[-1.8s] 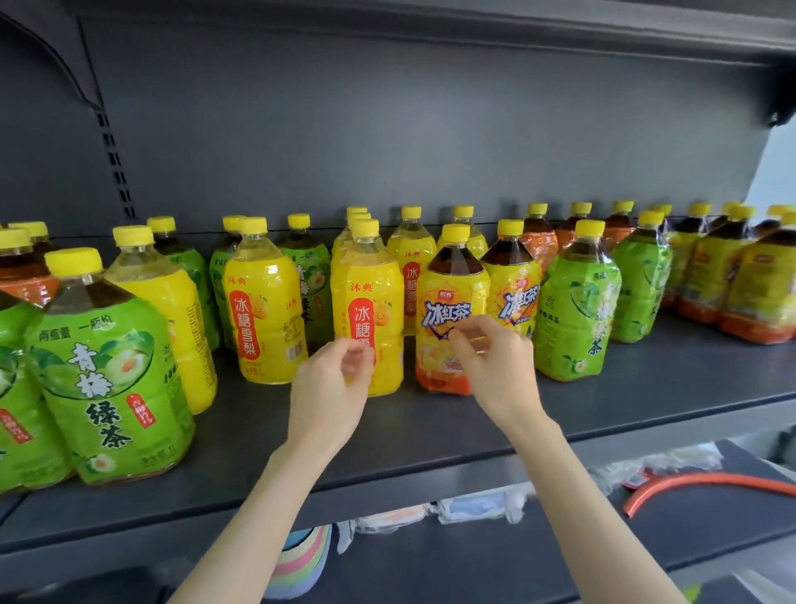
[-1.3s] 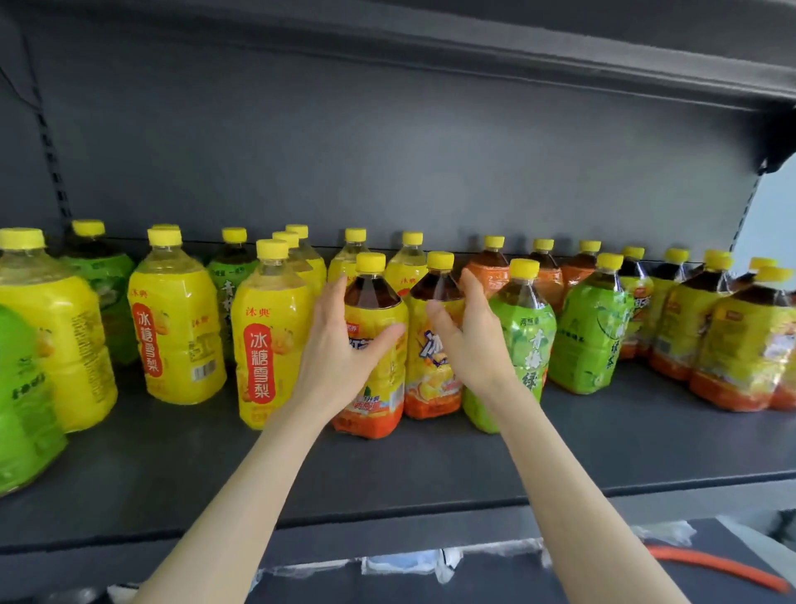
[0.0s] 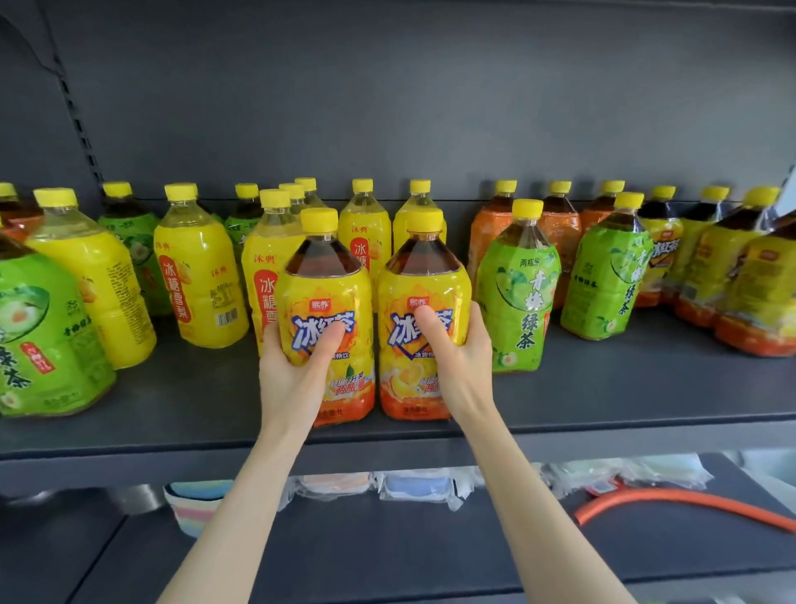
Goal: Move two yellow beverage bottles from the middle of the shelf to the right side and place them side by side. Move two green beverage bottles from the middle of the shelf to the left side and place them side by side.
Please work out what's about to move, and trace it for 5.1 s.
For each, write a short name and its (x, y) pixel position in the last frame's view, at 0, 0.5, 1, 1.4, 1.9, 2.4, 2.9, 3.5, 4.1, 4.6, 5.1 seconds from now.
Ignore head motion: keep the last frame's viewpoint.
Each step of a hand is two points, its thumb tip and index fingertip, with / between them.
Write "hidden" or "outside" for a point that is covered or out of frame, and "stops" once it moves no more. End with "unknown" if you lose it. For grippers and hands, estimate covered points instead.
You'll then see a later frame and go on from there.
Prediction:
iced tea bottle with yellow and red label: (326, 324) (505, 351) (736, 365) (695, 308) (686, 289) (674, 239) stops
iced tea bottle with yellow and red label: (423, 321) (668, 357) outside outside outside (767, 314) (721, 295) (697, 285) stops
left hand: (338, 322)/(305, 296) (581, 360)/(525, 333) outside (791, 295)/(722, 287) (768, 288)/(697, 283) outside/(753, 302) (753, 319)/(709, 284) (754, 280)/(698, 254) (755, 280)/(699, 256) (727, 315)/(696, 307) (567, 292)/(515, 278)
right hand: (415, 312)/(429, 298) (720, 348)/(675, 328) outside outside outside outside/(785, 296) (772, 323)/(762, 302) (728, 335)/outside (727, 339)/outside (774, 337)/(760, 322) (620, 284)/(634, 258)

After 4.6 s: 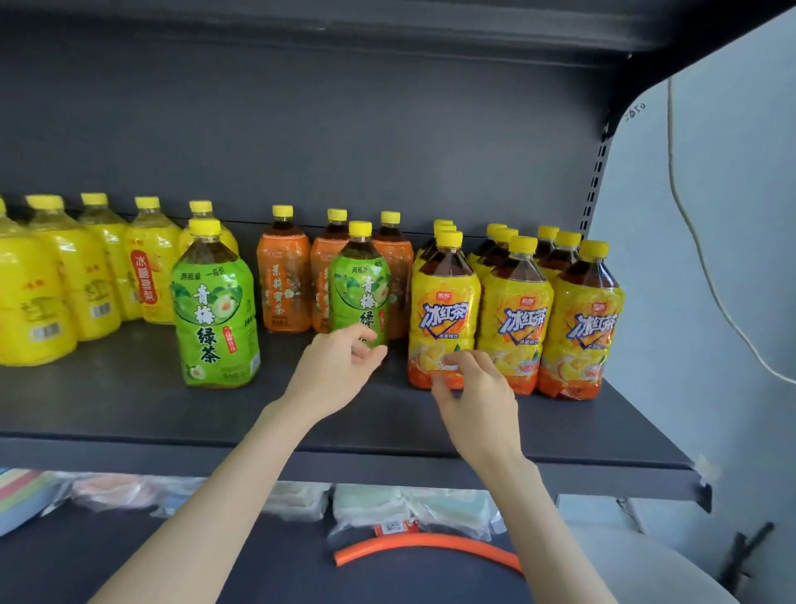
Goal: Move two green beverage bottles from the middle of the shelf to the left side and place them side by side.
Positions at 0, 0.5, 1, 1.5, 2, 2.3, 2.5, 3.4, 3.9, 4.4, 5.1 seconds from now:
green plum tea bottle: (214, 311) (214, 311) (213, 308) (193, 319) (51, 325) outside outside outside outside outside outside
green plum tea bottle: (359, 286) (359, 286) (347, 298) (276, 321) (162, 328) outside outside outside outside outside outside
left hand: (385, 343)/(379, 334) (221, 307)/(177, 290) (228, 307)/(209, 274) (198, 323)/(198, 291) (57, 315)/(56, 297) outside outside outside outside outside outside
right hand: (440, 369)/(445, 354) (330, 307)/(358, 284) (317, 292)/(390, 276) (252, 318)/(321, 304) (127, 320)/(194, 308) outside outside outside outside outside outside

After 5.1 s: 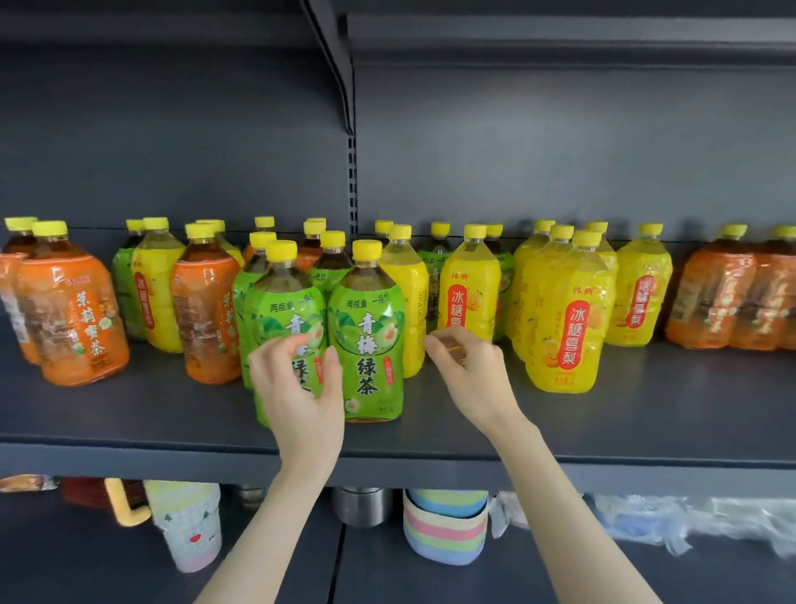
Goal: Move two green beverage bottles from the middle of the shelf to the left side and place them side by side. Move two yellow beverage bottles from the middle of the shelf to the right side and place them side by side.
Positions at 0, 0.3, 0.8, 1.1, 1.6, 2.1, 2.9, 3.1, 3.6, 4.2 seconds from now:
yellow pear drink bottle: (469, 289) (469, 289) (470, 301) (479, 315) (492, 330) (457, 354) (351, 355) (378, 357) (458, 365) (718, 358)
yellow pear drink bottle: (405, 296) (405, 296) (405, 296) (405, 296) (405, 296) (405, 296) (406, 302) (434, 315) (541, 352) outside
left hand: (334, 346)/(310, 333) (426, 320)/(341, 290) (412, 319)/(345, 294) (415, 321)/(346, 294) (425, 339)/(392, 323) (472, 364)/(429, 331) (347, 351)/(328, 332) (373, 358)/(358, 335) (459, 359)/(445, 341) (742, 353)/(679, 323)
right hand: (427, 334)/(425, 337) (473, 304)/(492, 278) (464, 299)/(501, 264) (476, 313)/(515, 269) (501, 334)/(514, 294) (488, 359)/(476, 316) (396, 287)/(420, 266) (435, 299)/(455, 269) (552, 331)/(550, 305) outside

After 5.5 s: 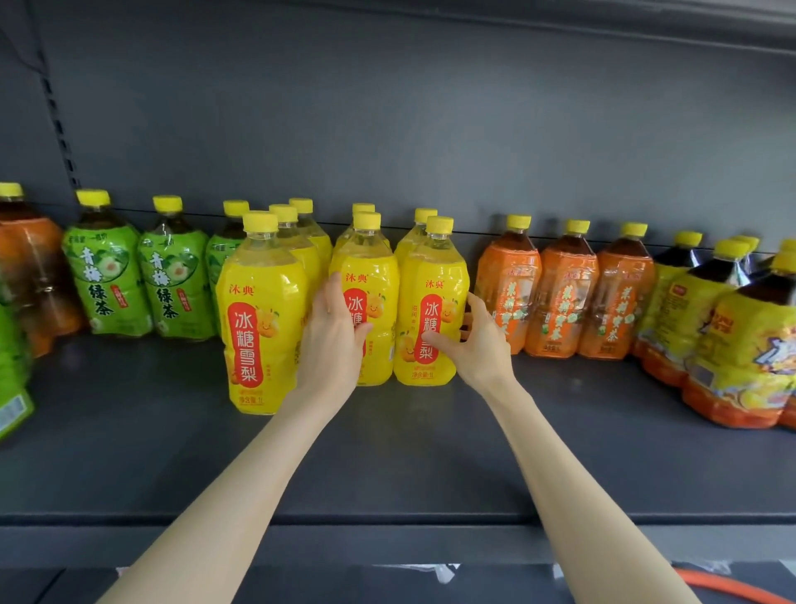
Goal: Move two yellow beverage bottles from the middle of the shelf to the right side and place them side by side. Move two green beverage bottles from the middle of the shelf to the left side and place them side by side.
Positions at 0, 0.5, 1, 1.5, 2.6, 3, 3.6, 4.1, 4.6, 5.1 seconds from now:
green plum tea bottle: (10, 367) (10, 367) (10, 367) (10, 367) (10, 367) (10, 367) (12, 356) outside (115, 369) (165, 324)
green plum tea bottle: outside outside outside outside outside outside outside outside (2, 413) (58, 375)
yellow pear drink bottle: (366, 303) (363, 298) (364, 297) (351, 293) stops
left hand: (373, 318)/(334, 267) (364, 314)/(332, 265) (362, 318)/(334, 272) (376, 345)/(365, 312) outside outside outside outside outside/(0, 275) (110, 287)/(115, 248)
right hand: (420, 329)/(460, 292) (417, 323)/(459, 287) (415, 323)/(454, 286) (430, 350)/(447, 316) outside outside outside outside (36, 318)/(183, 285) (104, 305)/(200, 277)

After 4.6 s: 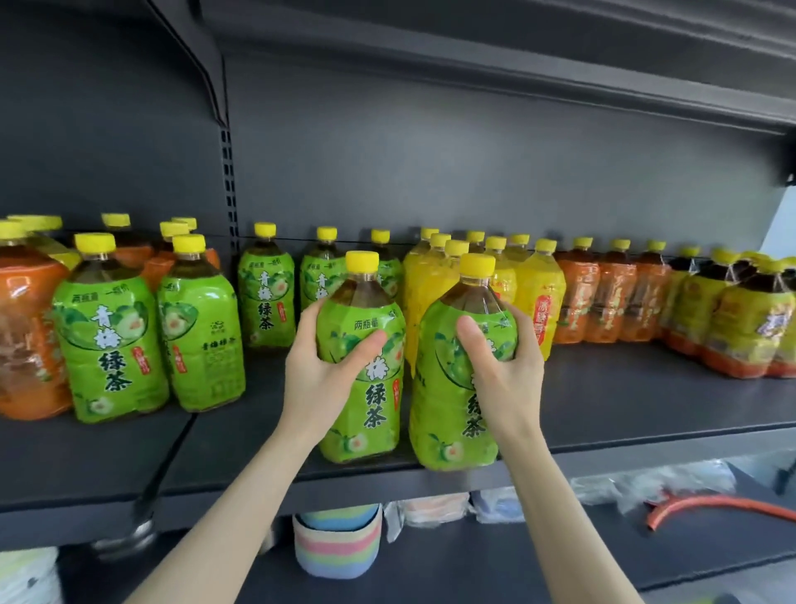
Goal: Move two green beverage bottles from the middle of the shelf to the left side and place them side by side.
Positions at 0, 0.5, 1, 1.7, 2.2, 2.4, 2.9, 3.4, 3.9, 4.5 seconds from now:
green plum tea bottle: (361, 364) (367, 329) (364, 283) stops
green plum tea bottle: (463, 370) (449, 354) (391, 359) (390, 340) (391, 330) stops
left hand: (384, 335)/(342, 292) (376, 300)/(344, 271) (381, 368)/(357, 328) (376, 350)/(368, 317) (381, 338)/(372, 309) (380, 335)/(371, 307) (383, 333)/(371, 305) (371, 353)/(362, 337) (167, 343)/(172, 326) (115, 326)/(38, 280)
right hand: (456, 314)/(491, 293) (443, 308)/(475, 288) (403, 320)/(420, 301) (390, 378)/(422, 329) (402, 363)/(424, 341) (402, 362)/(420, 358) (401, 365)/(417, 367) (407, 369)/(412, 365) (265, 331)/(274, 317) (144, 320)/(239, 294)

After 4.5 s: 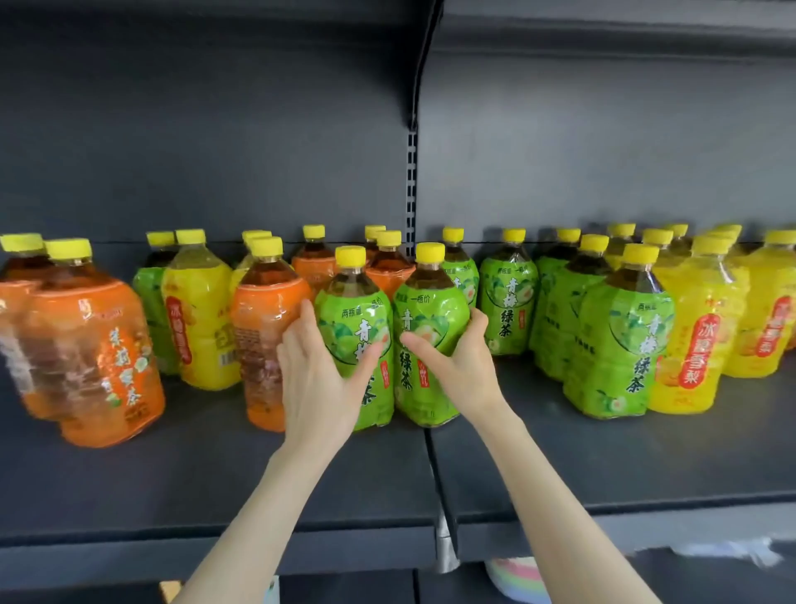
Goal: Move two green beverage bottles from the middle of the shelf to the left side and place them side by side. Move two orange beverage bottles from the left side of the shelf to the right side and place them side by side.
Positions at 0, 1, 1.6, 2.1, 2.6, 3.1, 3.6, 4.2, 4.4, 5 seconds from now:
green plum tea bottle: (353, 342) (443, 353) (461, 339) (461, 326) (462, 313) stops
green plum tea bottle: (430, 339) (524, 353) (534, 339) (528, 325) (523, 313) stops
orange jasmine tea bottle: (388, 274) (388, 274) (388, 274) (388, 274) (388, 274) (388, 274) (388, 274) (388, 274) (388, 274) (369, 315)
left hand: (383, 341)/(306, 296) (468, 340)/(414, 299) (491, 367)/(438, 333) (482, 353)/(431, 336) (478, 337)/(434, 330) (473, 344)/(435, 328) (470, 349)/(432, 326) (332, 346)/(328, 344) (264, 345)/(234, 323) (287, 323)/(241, 283)
right hand: (398, 334)/(460, 304) (527, 343)/(549, 313) (543, 364)/(573, 338) (535, 360)/(572, 316) (529, 353)/(562, 309) (528, 355)/(563, 307) (528, 361)/(562, 309) (419, 334)/(418, 323) (345, 335)/(350, 325) (356, 286)/(398, 242)

